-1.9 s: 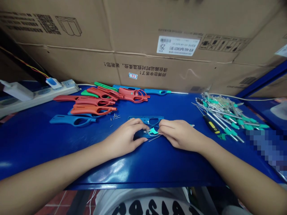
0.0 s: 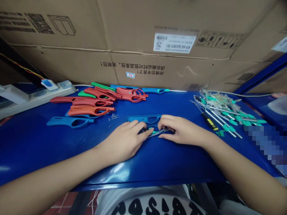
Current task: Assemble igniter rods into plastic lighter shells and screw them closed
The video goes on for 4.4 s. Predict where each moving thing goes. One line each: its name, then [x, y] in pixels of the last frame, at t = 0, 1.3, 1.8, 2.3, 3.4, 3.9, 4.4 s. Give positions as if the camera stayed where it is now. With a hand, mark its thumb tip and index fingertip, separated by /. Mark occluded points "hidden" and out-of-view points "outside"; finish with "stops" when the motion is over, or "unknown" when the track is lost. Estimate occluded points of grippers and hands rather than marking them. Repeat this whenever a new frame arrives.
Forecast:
metal igniter rod with green fittings: [167, 129] [166, 129] [168, 127] [172, 129] [175, 130] [172, 129] [171, 129]
small clear gas tank: hidden hidden hidden hidden [152, 124] [143, 122] [140, 126]
left hand: [144, 138]/[154, 131] [143, 139]/[153, 130] [143, 138]/[155, 130] [142, 137]/[155, 128] [150, 132]/[156, 127] [147, 125]/[148, 122] [148, 128]/[146, 127]
right hand: [161, 137]/[161, 132] [161, 134]/[160, 133] [168, 120]/[166, 120] [208, 101]/[212, 102] [151, 129]/[154, 130] [151, 140]/[149, 135] [155, 133]/[155, 133]

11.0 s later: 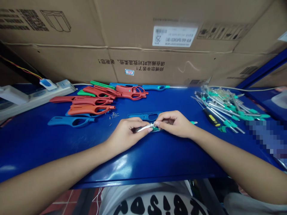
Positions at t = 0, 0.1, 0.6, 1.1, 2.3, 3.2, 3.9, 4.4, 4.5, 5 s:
left hand: [152, 130]/[154, 127] [151, 130]/[153, 127] [148, 130]/[149, 123] [144, 130]/[144, 128] [143, 129]/[144, 128] [143, 129]/[145, 128] [141, 129]/[143, 127] stops
right hand: [155, 126]/[157, 128] [154, 126]/[157, 129] [158, 118]/[155, 123] [158, 117]/[156, 122] [156, 122]/[155, 125] [157, 122]/[155, 125] [156, 121]/[155, 125] [156, 121]/[155, 126] [157, 122]/[156, 126] [156, 124]/[152, 125]

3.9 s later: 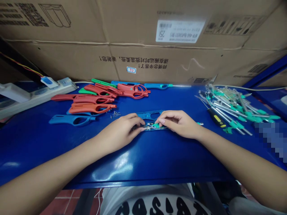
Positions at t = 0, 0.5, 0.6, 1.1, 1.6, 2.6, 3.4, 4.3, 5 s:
blue lighter shell cover half: [146, 115] [146, 115] [146, 115] [146, 115] [146, 115] [146, 115] [148, 114] [152, 117] [150, 128]
left hand: [143, 129]/[145, 127] [143, 129]/[144, 127] [143, 128]/[144, 127] [143, 128]/[145, 127] [142, 130]/[145, 128] [143, 128]/[143, 125] [136, 118]/[140, 118] [143, 123]/[145, 112] [142, 136]/[148, 124]
right hand: [159, 121]/[157, 125] [159, 121]/[157, 126] [159, 121]/[158, 126] [159, 124]/[155, 124] [159, 127]/[152, 125] [173, 116]/[161, 115] [167, 118]/[161, 114] [166, 118]/[162, 109] [162, 131]/[159, 122]

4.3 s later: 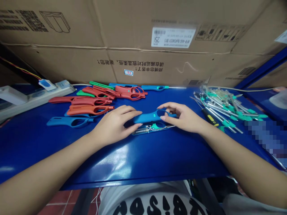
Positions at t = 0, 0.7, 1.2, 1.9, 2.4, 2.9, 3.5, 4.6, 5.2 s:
blue lighter shell cover half: [148, 117] [146, 128] [147, 128] [147, 121] [147, 122] [147, 124] [145, 128] [139, 119] [141, 122]
blue lighter shell base half: [148, 129] [147, 132] [147, 131] [148, 124] [147, 125] [147, 127] [146, 129] [140, 121] [142, 124]
metal igniter rod with green fittings: [171, 126] [171, 125] [172, 125] [176, 121] [177, 119] [179, 122] [178, 122] [168, 112] [173, 116]
left hand: [140, 124]/[142, 113] [139, 136]/[145, 124] [139, 134]/[145, 126] [142, 126]/[142, 121] [144, 126]/[142, 123] [146, 131]/[147, 121] [147, 133]/[147, 130] [141, 123]/[139, 119] [145, 125]/[143, 128]
right hand: [161, 118]/[158, 110] [158, 131]/[155, 123] [158, 132]/[155, 123] [157, 125]/[157, 123] [155, 123]/[153, 120] [155, 121]/[154, 123] [156, 129]/[148, 127] [176, 111]/[176, 105] [162, 122]/[160, 120]

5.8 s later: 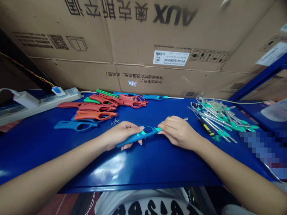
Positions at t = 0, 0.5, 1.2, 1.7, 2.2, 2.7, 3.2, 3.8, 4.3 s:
blue lighter shell cover half: [138, 136] [138, 138] [143, 131] [151, 130] [152, 132] [156, 137] [153, 140] [157, 138] [158, 138]
blue lighter shell base half: [138, 138] [138, 140] [143, 133] [151, 133] [152, 135] [156, 140] [153, 143] [157, 142] [158, 140]
metal igniter rod with green fittings: [173, 124] [173, 127] [173, 125] [181, 126] [183, 128] [184, 132] [184, 136] [189, 133] [187, 130]
black and yellow screwdriver: [204, 125] [204, 125] [204, 125] [205, 124] [207, 123] [164, 108] [128, 125] [158, 110] [162, 116]
left hand: [146, 127]/[143, 143] [147, 129]/[143, 145] [147, 135]/[151, 129] [143, 137]/[145, 128] [144, 138]/[147, 128] [148, 145]/[152, 135] [147, 148]/[152, 140] [151, 146]/[156, 135] [146, 133]/[147, 133]
right hand: [160, 132]/[157, 130] [161, 134]/[157, 133] [160, 130]/[159, 129] [172, 130]/[172, 129] [198, 125]/[208, 128] [169, 111]/[168, 109] [135, 124]/[135, 126] [166, 102]/[169, 109] [167, 104]/[167, 113]

